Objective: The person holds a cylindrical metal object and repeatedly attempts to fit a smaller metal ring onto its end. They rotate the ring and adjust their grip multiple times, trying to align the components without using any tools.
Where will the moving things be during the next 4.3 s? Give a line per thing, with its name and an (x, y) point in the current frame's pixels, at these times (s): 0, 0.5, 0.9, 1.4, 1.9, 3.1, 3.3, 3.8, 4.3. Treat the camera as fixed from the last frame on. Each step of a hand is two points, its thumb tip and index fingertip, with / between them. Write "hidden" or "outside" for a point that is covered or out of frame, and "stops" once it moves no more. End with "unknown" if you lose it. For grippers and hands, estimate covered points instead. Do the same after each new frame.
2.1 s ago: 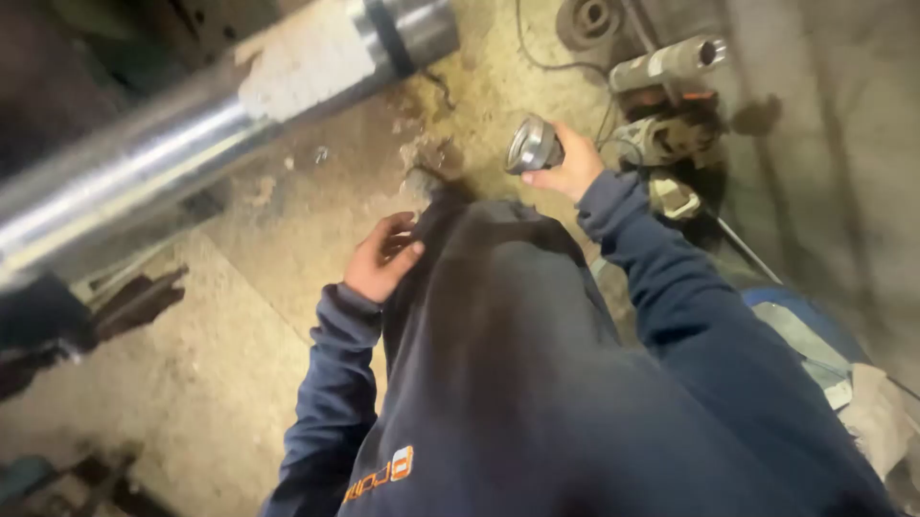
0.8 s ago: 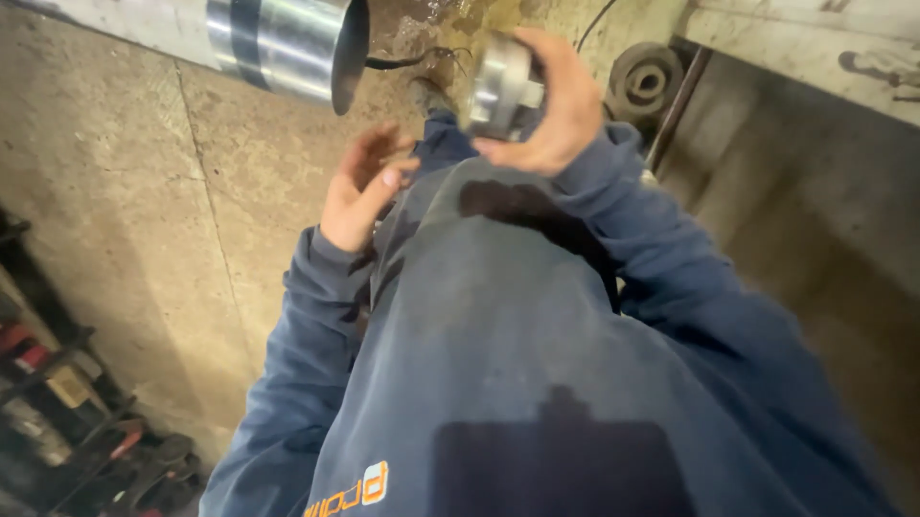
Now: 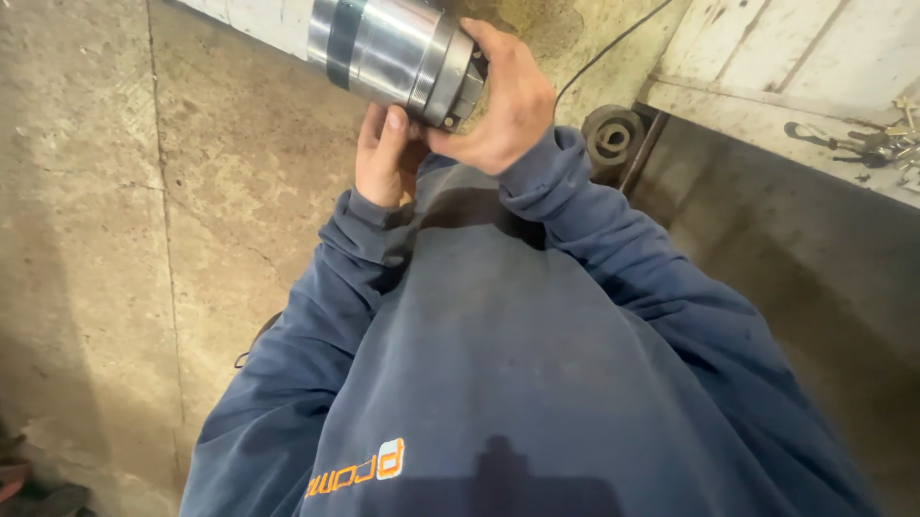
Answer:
left hand: (393, 110)/(408, 75) (415, 115)/(418, 79) (416, 115)/(434, 77) (405, 115)/(428, 74) (391, 111)/(413, 112) (408, 116)/(433, 86) (416, 117)/(435, 88) (419, 119)/(438, 88) (413, 116)/(434, 81)
right hand: (429, 119)/(472, 20) (419, 121)/(454, 32) (416, 111)/(458, 30) (416, 115)/(454, 24) (408, 135)/(453, 31) (423, 116)/(445, 49) (419, 116)/(456, 66) (428, 105)/(453, 63) (425, 103)/(449, 56)

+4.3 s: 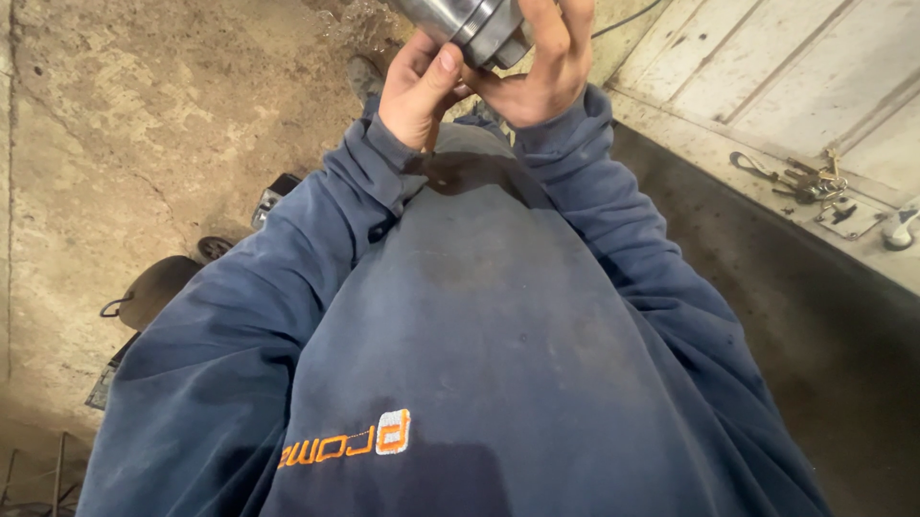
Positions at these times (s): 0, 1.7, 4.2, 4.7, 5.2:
round threaded metal end cap: (496, 36) (482, 51) (487, 53) (506, 58) (505, 51)
left hand: (447, 56)/(466, 23) (446, 68)/(464, 29) (455, 46)/(470, 12) (462, 54)/(478, 52) (464, 56)/(480, 32)
right hand: (461, 45)/outside (517, 29)/(497, 35) (523, 40)/(521, 54) (543, 35)/(515, 50) (554, 25)/(530, 34)

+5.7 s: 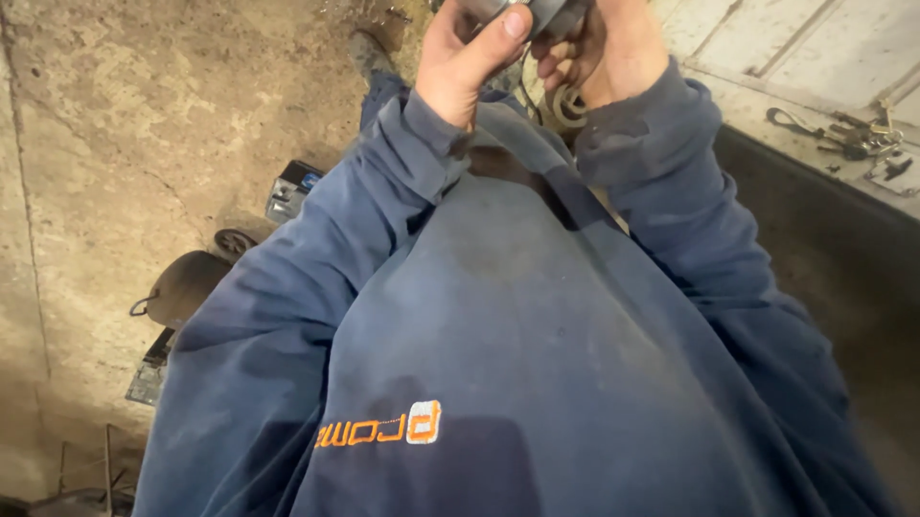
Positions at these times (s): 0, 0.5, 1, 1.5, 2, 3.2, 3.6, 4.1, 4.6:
round threaded metal end cap: (553, 17) outside outside outside outside outside outside outside outside
left hand: (515, 19)/(519, 17) (510, 6)/outside (511, 19)/outside outside outside (515, 5)/outside (525, 19)/outside (517, 16)/outside outside
right hand: outside/(548, 10) outside outside outside outside outside outside outside outside

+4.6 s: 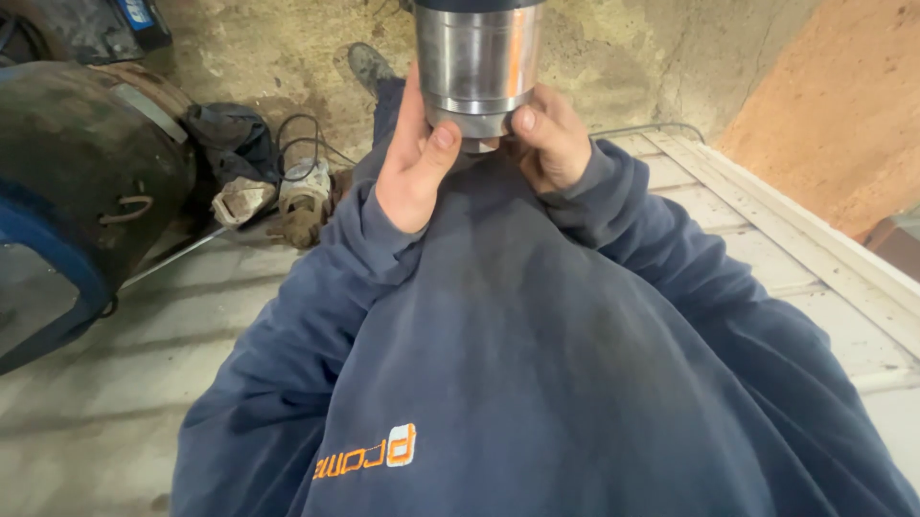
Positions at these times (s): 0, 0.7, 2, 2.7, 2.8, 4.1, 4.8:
left hand: (452, 130)/(433, 52) (465, 121)/(464, 62) (472, 153)/(447, 79) (457, 140)/(430, 62) (458, 137)/(431, 58) (423, 143)/(462, 103) (409, 121)/(474, 84)
right hand: (530, 115)/(478, 96) (528, 134)/(464, 92) (545, 99)/(462, 72) (550, 102)/(457, 81) (549, 98)/(458, 80) (524, 120)/(480, 105) (472, 133)/(482, 96)

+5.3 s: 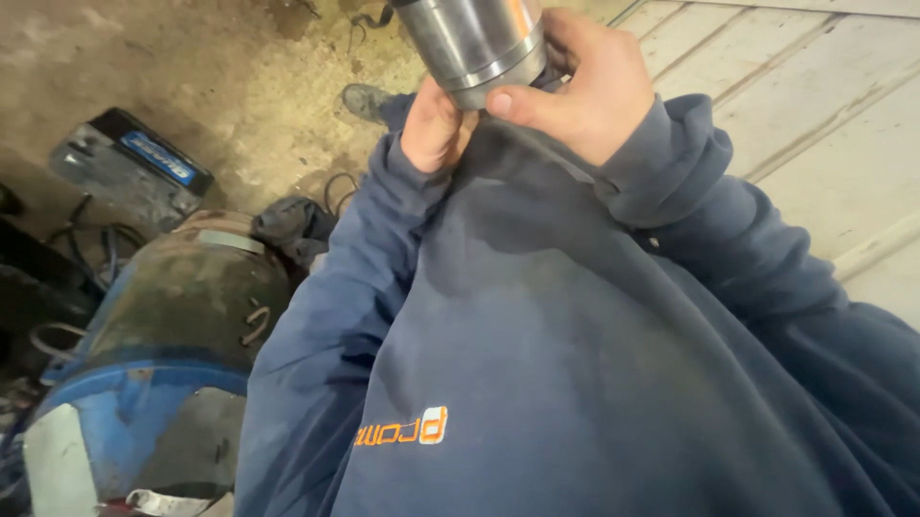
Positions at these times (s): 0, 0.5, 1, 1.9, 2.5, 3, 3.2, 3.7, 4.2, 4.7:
round threaded metal end cap: (499, 82) (515, 81) (527, 73) (499, 80) (513, 72) (511, 78) (507, 85) (497, 82) (510, 53) (507, 66)
left hand: (440, 110)/(485, 49) (516, 105)/(453, 23) (561, 70)/(424, 5) (450, 101)/(424, 18) (504, 115)/(435, 18) (499, 115)/(474, 1) (486, 125)/(475, 18) (463, 123)/(487, 59) (500, 80)/(460, 12) outside
right hand: (498, 102)/(523, 46) (579, 55)/(457, 70) (587, 64)/(455, 70) (464, 121)/outside (549, 81)/(502, 66) (529, 92)/(509, 76) (514, 96)/(500, 67) (511, 93)/(517, 57) (573, 14)/(468, 53) (507, 92)/(425, 112)

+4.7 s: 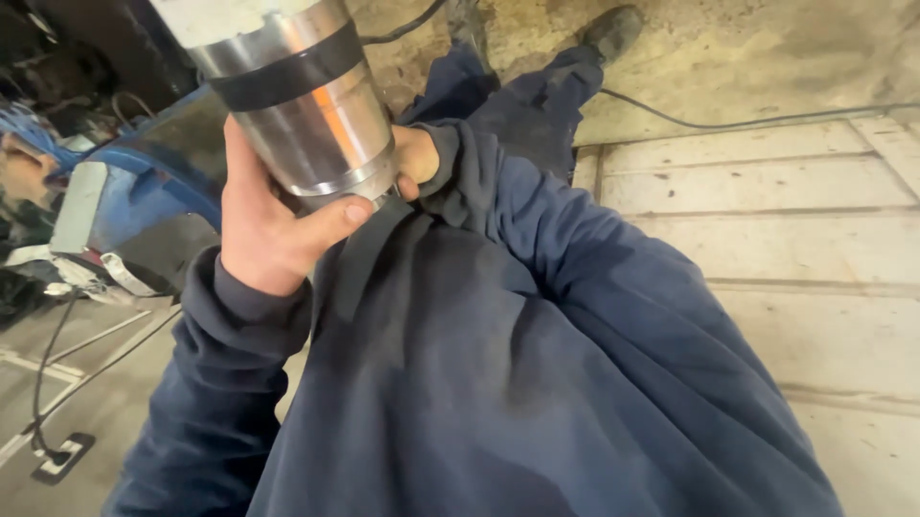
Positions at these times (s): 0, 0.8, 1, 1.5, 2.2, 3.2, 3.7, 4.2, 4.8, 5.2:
round threaded metal end cap: (355, 191) (347, 189) (340, 195) (345, 184) (363, 177) (349, 179) (365, 193) (336, 186) (312, 182) (312, 167)
left hand: (362, 208)/(294, 90) (313, 209)/(265, 71) (283, 213)/(304, 106) (296, 195)/(336, 210) (344, 184)/(355, 189) (339, 198)/(333, 197) (312, 212)/(306, 213) (288, 184)/(388, 142) (263, 187)/(349, 127) (290, 183)/(315, 111)
right hand: (407, 191)/(322, 167) (406, 196)/(334, 152) (386, 209)/(377, 154) (368, 192)/(389, 163) (358, 219)/(326, 149) (380, 210)/(303, 166) (417, 206)/(376, 146) (285, 207)/(372, 107) (281, 200)/(336, 96) (317, 209)/(316, 103)

